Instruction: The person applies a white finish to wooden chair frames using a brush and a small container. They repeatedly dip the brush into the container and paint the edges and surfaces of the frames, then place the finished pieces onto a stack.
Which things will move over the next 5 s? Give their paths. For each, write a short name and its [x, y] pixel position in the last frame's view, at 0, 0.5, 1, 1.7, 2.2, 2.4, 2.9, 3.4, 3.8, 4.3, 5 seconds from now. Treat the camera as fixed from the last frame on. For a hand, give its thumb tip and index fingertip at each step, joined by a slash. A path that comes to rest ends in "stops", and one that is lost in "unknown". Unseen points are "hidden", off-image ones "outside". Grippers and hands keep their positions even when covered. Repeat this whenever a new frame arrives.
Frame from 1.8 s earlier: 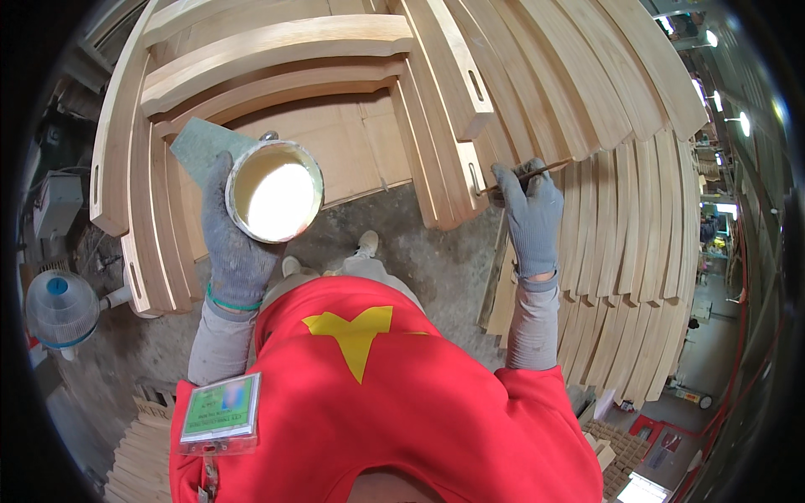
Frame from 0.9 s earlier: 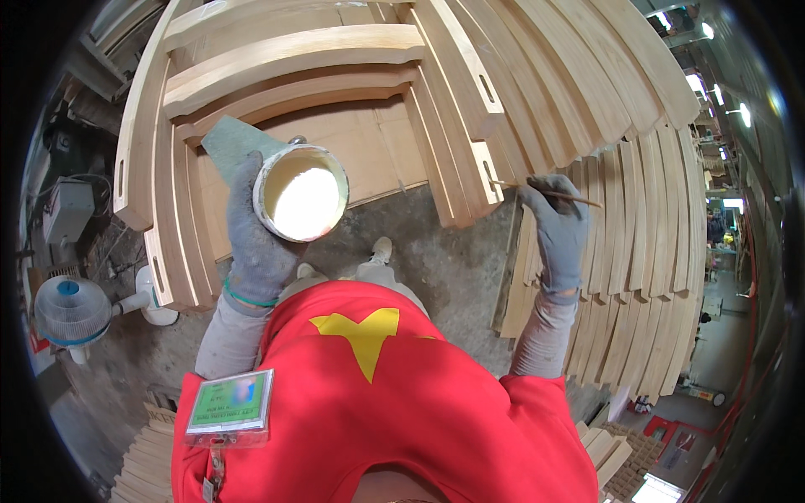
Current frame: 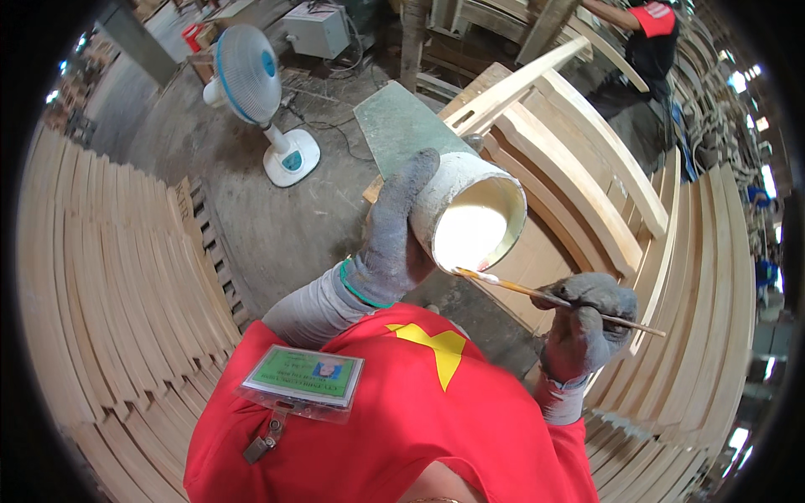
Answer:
small cup of white finish: [468, 216] [423, 211] [324, 237] [333, 216] [334, 215] [338, 213] [334, 213] [337, 215] [335, 217] [352, 218] [455, 236]
thin wooden brush: [560, 302] [527, 307] [471, 166] [426, 157] [427, 149] [417, 155] [409, 158] [425, 152] [426, 152] [471, 171] [586, 281]
flat gray-green scraper: [400, 127] [319, 167] [263, 231] [274, 211] [276, 210] [277, 208] [274, 209] [277, 209] [275, 210] [292, 183] [447, 162]
left hand: [423, 161]/[465, 162] [350, 198]/[386, 168] [352, 243]/[308, 213] [369, 224]/[317, 200] [367, 223]/[316, 197] [366, 223]/[315, 199] [371, 228]/[312, 203] [371, 225]/[310, 200] [358, 231]/[313, 199] [304, 205]/[337, 183] [435, 180]/[479, 205]
right hand: [579, 307]/[587, 295] [531, 314]/[540, 298] [471, 155]/[462, 149] [430, 136]/[433, 136] [410, 150]/[417, 149] [400, 161]/[407, 159] [396, 175]/[405, 171] [408, 157]/[417, 155] [420, 151]/[418, 146] [455, 179]/[462, 159] [575, 301]/[574, 302]

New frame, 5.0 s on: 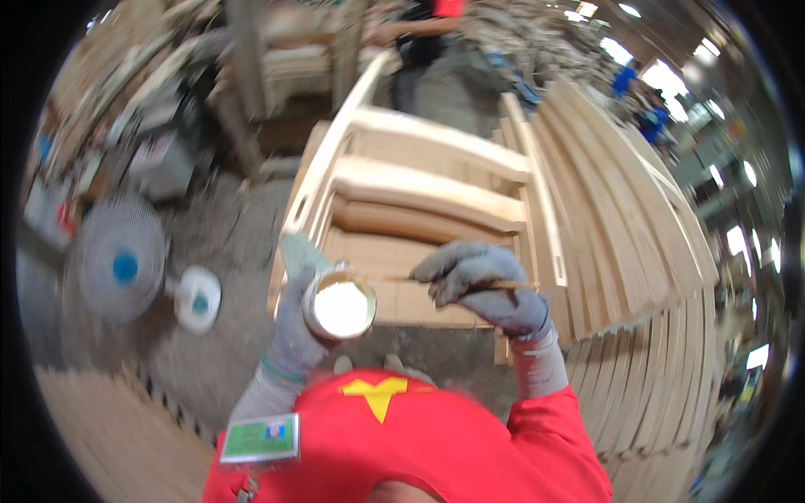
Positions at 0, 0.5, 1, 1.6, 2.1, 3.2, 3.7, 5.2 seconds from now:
small cup of white finish: [341, 306] [395, 289] [410, 297] [441, 335] [448, 360] [437, 402] [444, 391] [429, 397]
thin wooden brush: [447, 282] [583, 367] [611, 351] [614, 305] [616, 302] [617, 297] [620, 302] [613, 295]
flat gray-green scraper: [301, 254] [383, 241] [388, 256] [413, 318] [417, 348] [401, 400] [409, 386] [395, 392]
left hand: [299, 273]/[344, 270] [377, 255]/[410, 270] [387, 268]/[423, 283] [414, 322]/[444, 313] [422, 349]/[449, 337] [416, 396]/[440, 378] [423, 388]/[445, 370] [408, 394]/[428, 377]
right hand: [447, 302]/[448, 302] [574, 369]/[583, 355] [617, 343]/[625, 335] [611, 283]/[626, 286] stops

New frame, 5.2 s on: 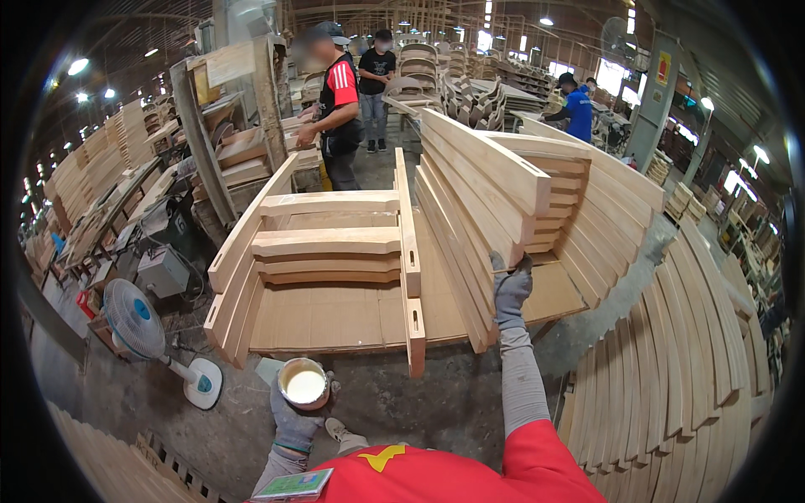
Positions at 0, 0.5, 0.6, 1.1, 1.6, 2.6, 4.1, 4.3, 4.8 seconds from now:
thin wooden brush: [508, 270] [513, 270] [514, 271] [513, 270] [516, 272] [528, 264] stops
right hand: [493, 254]/[521, 253] [496, 254]/[523, 252] [497, 254]/[525, 252] [497, 254]/[525, 251] [500, 253]/[521, 245] [502, 248]/[523, 244] [507, 247]/[529, 245] stops

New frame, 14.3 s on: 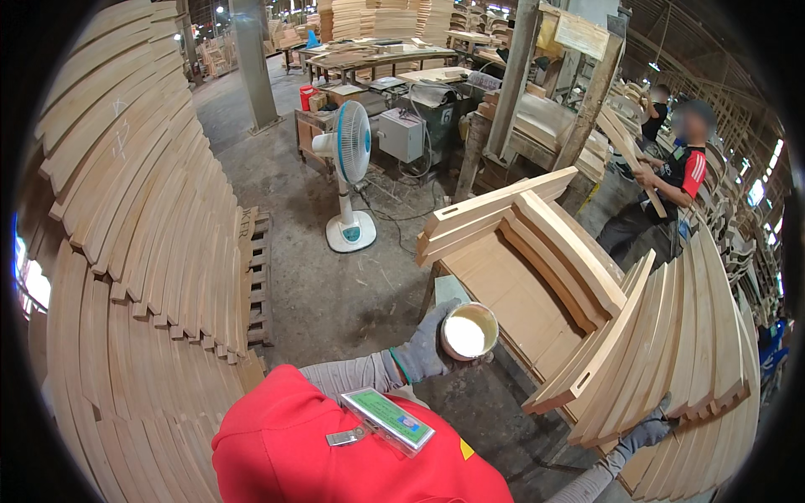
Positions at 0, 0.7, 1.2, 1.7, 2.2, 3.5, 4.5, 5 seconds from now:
small cup of white finish: [469, 332] [465, 330] [466, 329] [468, 332] [468, 332] [406, 242] [393, 215] [393, 215]
thin wooden brush: [663, 419] [662, 418] [662, 419] [662, 418] [663, 419] [646, 452] [545, 428] [552, 421]
flat gray-green scraper: [449, 290] [445, 287] [447, 288] [449, 289] [450, 289] [381, 219] [384, 194] [386, 189]
left hand: [456, 305]/[483, 314] [448, 299]/[480, 309] [450, 299]/[482, 310] [456, 306]/[483, 313] [457, 305]/[485, 313] [391, 226]/[415, 220] [403, 228]/[404, 206] [392, 210]/[401, 201]
right hand: [670, 395]/[675, 409] [670, 393]/[675, 410] [669, 394]/[676, 410] [669, 393]/[677, 408] [671, 392]/[677, 409] [650, 434]/[659, 437] [525, 410]/[554, 407] [533, 402]/[555, 398]

